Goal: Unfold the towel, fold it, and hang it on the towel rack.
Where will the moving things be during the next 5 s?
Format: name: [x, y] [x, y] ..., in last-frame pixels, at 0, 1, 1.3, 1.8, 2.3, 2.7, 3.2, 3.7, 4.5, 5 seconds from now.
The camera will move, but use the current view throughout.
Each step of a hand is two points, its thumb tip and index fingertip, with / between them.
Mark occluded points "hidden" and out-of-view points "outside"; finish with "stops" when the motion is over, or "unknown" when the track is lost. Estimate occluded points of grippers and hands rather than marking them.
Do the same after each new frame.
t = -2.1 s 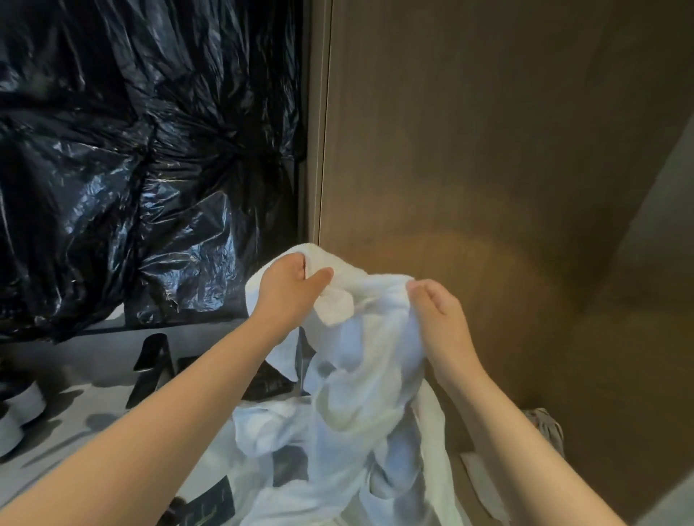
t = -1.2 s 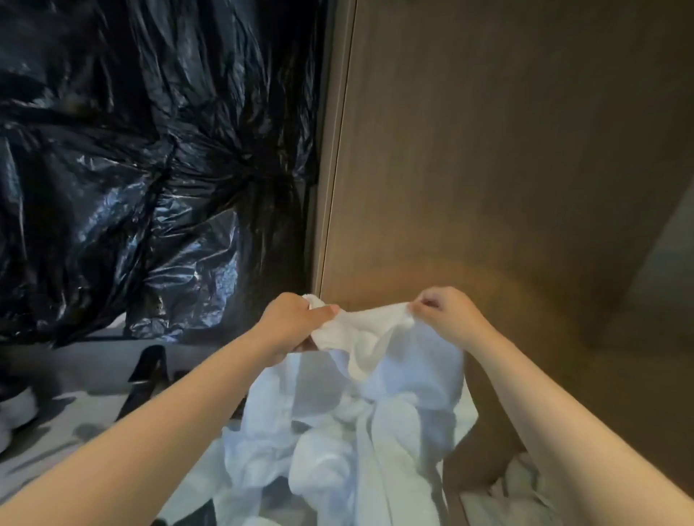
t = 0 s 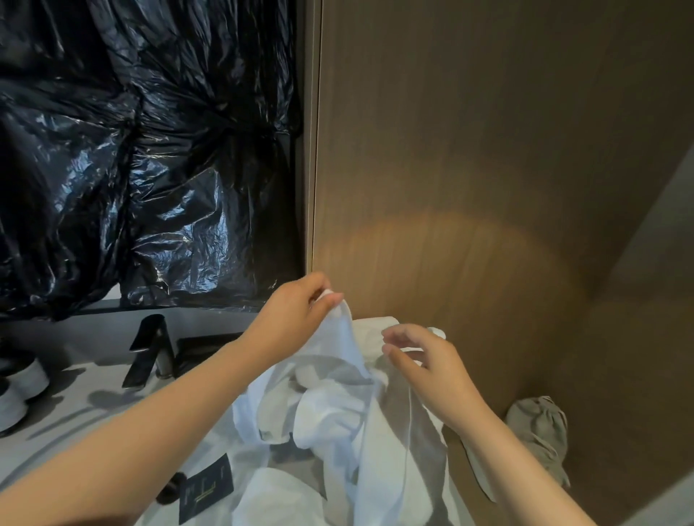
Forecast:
white hand towel: [331, 396] [355, 318] [383, 222] [380, 184] [358, 243] [383, 235] [375, 235] [373, 221] [376, 233] [363, 241]
left hand: [339, 294]/[328, 306] [272, 169]/[269, 184] [256, 37]/[255, 73] [303, 6]/[261, 40] [260, 56]/[237, 77] [360, 67]/[346, 32] [373, 53]/[354, 69] [269, 51]/[254, 63] [380, 73]/[378, 95] [277, 29]/[273, 51]
right hand: [388, 345]/[381, 336] [430, 217]/[434, 244] [454, 54]/[451, 78] [445, 12]/[456, 47] [457, 107]/[467, 136] [406, 14]/[411, 60] [408, 54]/[423, 86] [457, 71]/[467, 98] [400, 32]/[396, 55] [453, 121]/[485, 151]

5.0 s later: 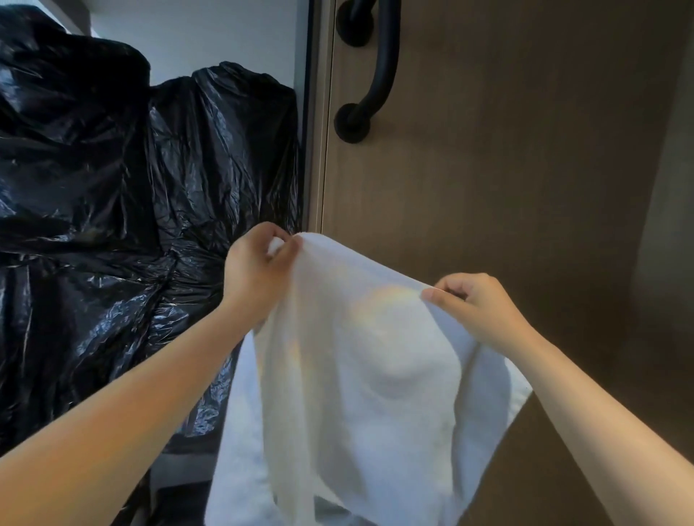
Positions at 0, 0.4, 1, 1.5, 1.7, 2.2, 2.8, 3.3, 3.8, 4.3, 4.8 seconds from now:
white hand towel: [358, 390] [350, 385] [373, 443] outside outside outside outside outside outside outside [334, 512]
left hand: [292, 234]/[288, 246] [273, 240]/[271, 252] [329, 295]/[326, 304] [332, 477]/[328, 468] [326, 496]/[323, 480] [336, 513]/outside [335, 525]/outside outside outside [316, 464]/[327, 470] [275, 342]/[284, 341]
right hand: [423, 290]/[452, 311] [448, 286]/[466, 311] [419, 306]/[453, 328] [419, 475]/[416, 460] [422, 495]/[409, 494] outside/[399, 514] outside [380, 523]/outside outside [388, 500]/[397, 520] [422, 436]/[440, 462]

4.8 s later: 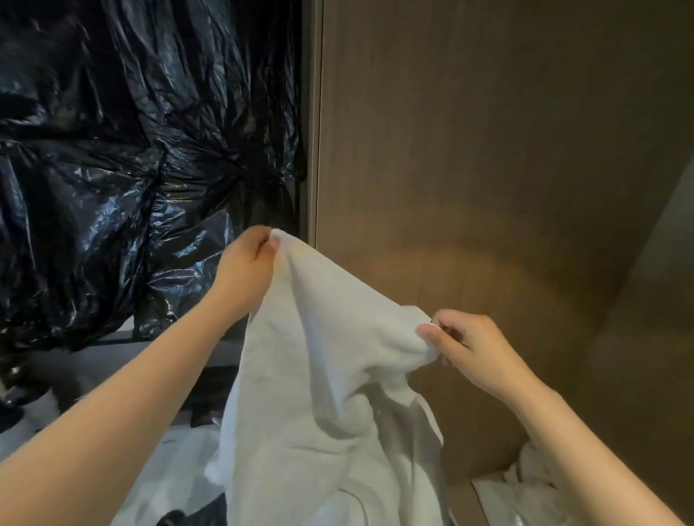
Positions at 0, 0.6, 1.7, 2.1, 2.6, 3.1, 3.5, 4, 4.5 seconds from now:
white hand towel: [331, 385] [358, 290] [372, 259] [346, 294] [378, 351] [386, 372] [392, 365] [403, 334] [422, 322]
left hand: [271, 234]/[281, 234] [252, 114]/[258, 127] [254, 81]/[263, 97] [336, 133]/[331, 156] [374, 239]/[377, 240] [363, 274]/[367, 266] [371, 285]/[371, 297] [327, 262]/[317, 282] [335, 272]/[336, 284]
right hand: [419, 326]/[436, 349] [480, 164]/[521, 195] [537, 118]/[544, 131] [471, 194]/[477, 185] [401, 248]/[398, 265] [393, 243]/[384, 251] [401, 225]/[395, 234] [425, 153]/[417, 160] [455, 120]/[441, 128]

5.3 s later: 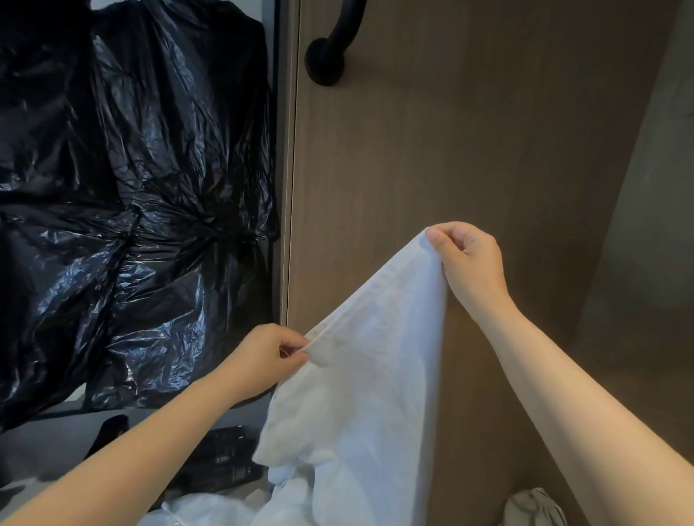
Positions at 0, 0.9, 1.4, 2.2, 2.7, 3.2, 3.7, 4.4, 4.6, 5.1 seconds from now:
white hand towel: [369, 396] [384, 351] [368, 340] [340, 361] [316, 466] [319, 464] [327, 475] [335, 452] [350, 429] [366, 408]
left hand: [310, 354]/[321, 361] [284, 279]/[267, 288] [270, 229]/[268, 228] [277, 226]/[266, 242] [339, 346]/[327, 358] [311, 379]/[308, 380] [338, 386]/[328, 378] [314, 400]/[308, 414] [305, 394]/[302, 406] [286, 381]/[283, 389]
right hand: [434, 228]/[423, 233] [505, 201]/[493, 208] [515, 211]/[501, 223] [480, 274]/[485, 282] [356, 374]/[349, 354] [360, 370]/[350, 382] [359, 351]/[347, 363] [399, 317]/[384, 326] [422, 294]/[405, 302] [468, 271]/[454, 278]

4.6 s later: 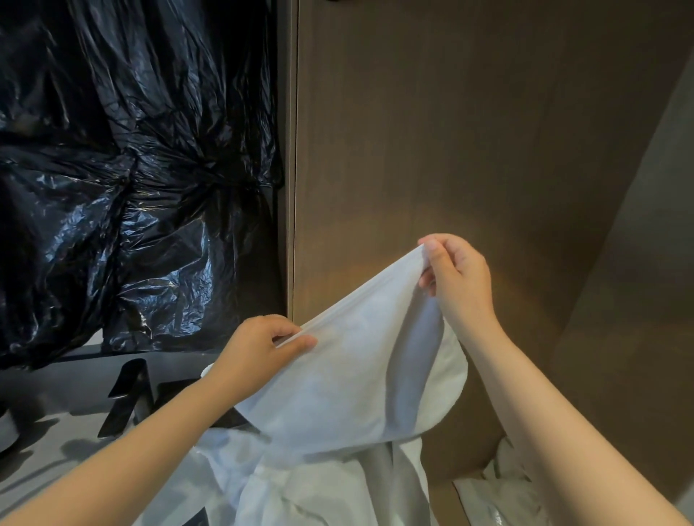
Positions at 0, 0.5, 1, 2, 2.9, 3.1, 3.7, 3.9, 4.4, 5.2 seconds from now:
white hand towel: [358, 369] [374, 351] [391, 319] [353, 340] [351, 387] [341, 398] [321, 407] [320, 408] [322, 408] [311, 401]
left hand: [313, 337]/[310, 348] [294, 326]/[291, 333] [277, 235]/[266, 247] [262, 213]/[256, 222] [336, 260]/[336, 271] [337, 278]/[342, 286] [315, 299]/[334, 300] [313, 296]/[329, 299] [304, 293]/[319, 296] [314, 305]/[317, 278]
right hand: [433, 239]/[416, 247] [484, 215]/[468, 222] [527, 196]/[510, 209] [491, 235]/[486, 249] [404, 268]/[401, 257] [377, 282]/[371, 260] [339, 299]/[339, 288] [336, 296]/[340, 289] [340, 294]/[343, 292] [355, 289]/[354, 287]

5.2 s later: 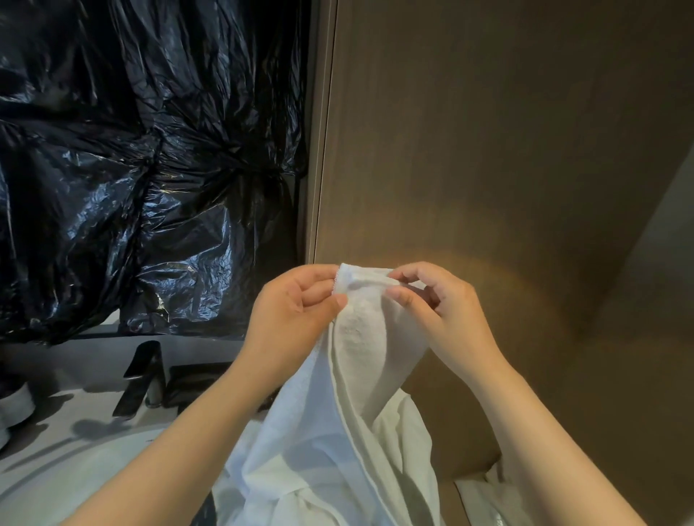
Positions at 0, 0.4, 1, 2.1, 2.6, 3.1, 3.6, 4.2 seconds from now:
white hand towel: [336, 396] [342, 351] [337, 319] [288, 401] outside outside outside outside
left hand: [343, 299]/[348, 271] [313, 216]/[312, 191] [336, 175]/[346, 148] [299, 293]/[285, 318] [379, 463]/[366, 470] [376, 465]/[369, 472] [260, 491]/[257, 479] outside
right hand: [386, 284]/[384, 282] [431, 246]/[434, 246] [428, 188]/[435, 185] [409, 258]/[418, 296] [458, 466]/[458, 494] [449, 470]/[451, 498] [339, 472]/[337, 463] outside

